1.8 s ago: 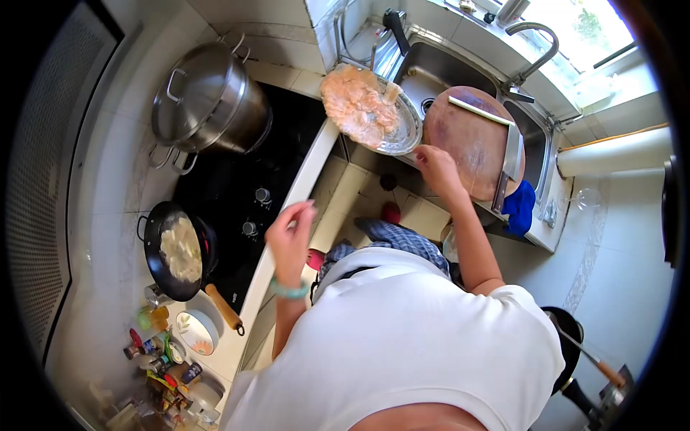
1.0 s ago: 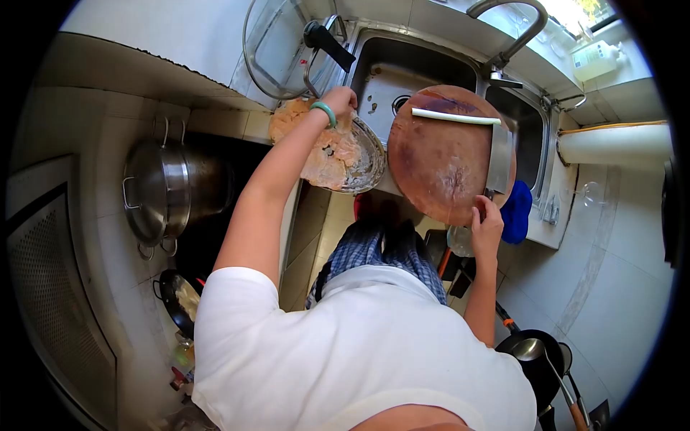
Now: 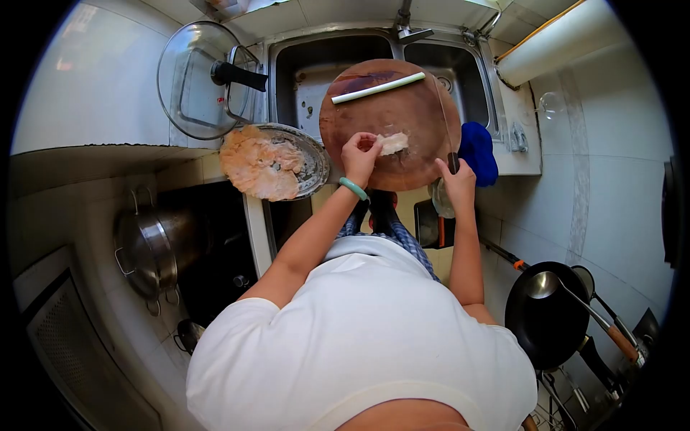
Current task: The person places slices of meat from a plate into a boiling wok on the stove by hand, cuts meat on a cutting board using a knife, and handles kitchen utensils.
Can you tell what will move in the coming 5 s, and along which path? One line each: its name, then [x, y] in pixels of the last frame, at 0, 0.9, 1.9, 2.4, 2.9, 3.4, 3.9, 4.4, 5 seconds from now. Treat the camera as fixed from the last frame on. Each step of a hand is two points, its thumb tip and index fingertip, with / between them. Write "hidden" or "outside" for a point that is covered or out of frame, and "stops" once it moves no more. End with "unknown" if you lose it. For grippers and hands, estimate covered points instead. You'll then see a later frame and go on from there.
steel cleaver with dark handle: [446, 129] [388, 151] [421, 141] [392, 153] [382, 171] [398, 162] [409, 156] [405, 160] [428, 147]
small raw meat slice: hidden hidden hidden hidden [288, 159] [295, 157] [376, 150] [371, 148] [379, 130]
left hand: [381, 141]/[376, 135] [380, 158]/[384, 150] [316, 152]/[309, 145] [287, 157]/[278, 155] [290, 156]/[285, 155] [286, 152]/[284, 150] [366, 142]/[368, 135] [367, 138]/[365, 130] [300, 141]/[293, 139]
right hand: [440, 157]/[451, 163] [403, 186]/[411, 189] [426, 185]/[434, 195] [409, 198]/[420, 203] [404, 212]/[416, 214] [411, 200]/[423, 206] [418, 198]/[430, 205] [419, 203]/[429, 208] [434, 192]/[442, 203]

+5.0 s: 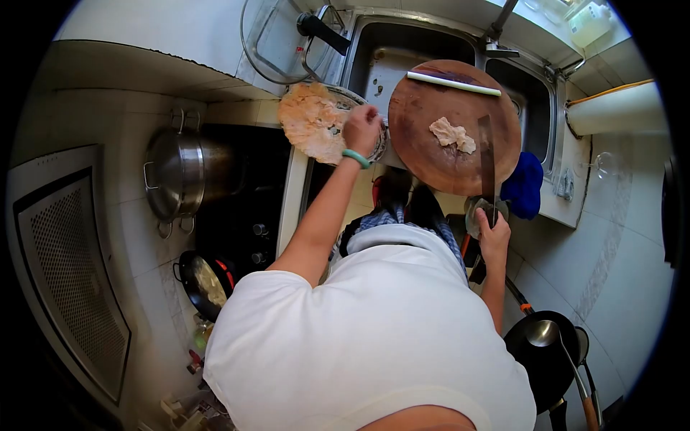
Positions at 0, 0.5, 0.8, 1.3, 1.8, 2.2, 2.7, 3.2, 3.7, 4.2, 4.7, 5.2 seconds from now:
steel cleaver with dark handle: [486, 162] [474, 158] [475, 159] [475, 159] [476, 162] [476, 165] [501, 157] [493, 153] [493, 152] [489, 153] stops
thin raw meat slice: hidden hidden [328, 117] [318, 105] [430, 129] [433, 136] stops
large raw meat slice: hidden hidden hidden hidden hidden hidden [315, 138] [315, 138] [315, 138] [316, 137] [316, 130] [289, 125]
left hand: [368, 114]/[362, 110] [333, 120]/[327, 117] [328, 118]/[325, 117] [308, 98]/[312, 97] [425, 120]/[424, 120] [415, 130]/[410, 119] [327, 164]/[322, 149] [327, 156]/[327, 154] [311, 155]/[312, 147] [313, 149]/[313, 145] [306, 122]/[305, 123] [270, 124]/[276, 121]
right hand: [480, 205]/[483, 219] [470, 202]/[475, 217] [470, 202]/[475, 217] [469, 202]/[474, 218] [470, 207]/[476, 221] [470, 209]/[474, 222] [493, 195]/[498, 204] [487, 191]/[490, 200] [487, 194]/[488, 203] [484, 191]/[486, 203] stops

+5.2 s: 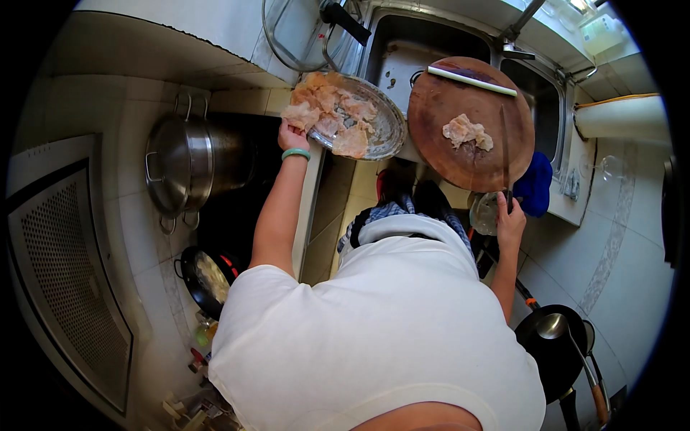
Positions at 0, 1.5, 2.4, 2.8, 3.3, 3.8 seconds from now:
steel cleaver with dark handle: [506, 153] [495, 151] [494, 152] [495, 159] [526, 177] [522, 162]
large raw meat slice: [301, 115] [302, 112] [354, 117] [459, 128] [509, 139] [511, 141]
left hand: [282, 114]/[288, 111] [291, 101]/[285, 103] [357, 106]/[355, 100] [451, 109]/[451, 105] [502, 151]/[509, 151] [502, 157]/[509, 152]
right hand: [500, 190]/[500, 201] [493, 189]/[492, 200] [491, 192]/[492, 205] [493, 202]/[489, 215] [517, 213]/[508, 225] [528, 193]/[528, 209]

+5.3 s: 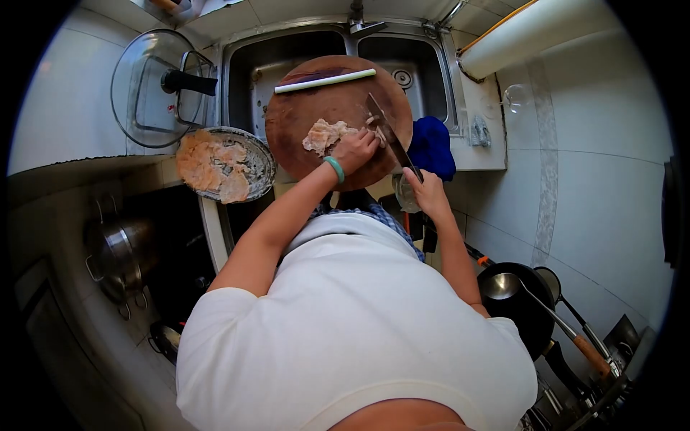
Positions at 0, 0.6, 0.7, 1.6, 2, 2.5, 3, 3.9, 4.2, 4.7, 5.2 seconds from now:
steel cleaver with dark handle: [389, 134] [388, 144] [386, 144] [413, 115] [398, 108] [413, 113] [404, 122] stops
large raw meat slice: [375, 129] [375, 123] [374, 122] [361, 123] [355, 123] hidden hidden hidden hidden hidden hidden
left hand: [369, 144]/[375, 136] [371, 154]/[376, 145] [371, 153]/[375, 144] [377, 128]/[380, 117] [351, 123]/[350, 115] [325, 150]/[324, 140] [355, 176]/[345, 149] outside outside outside outside
right hand: [406, 167]/[416, 185] [409, 173]/[422, 186] [406, 172]/[418, 184] [415, 154]/[426, 156] [390, 146]/[405, 142] [406, 169]/[421, 165] [467, 400]/[469, 402] outside outside outside unknown

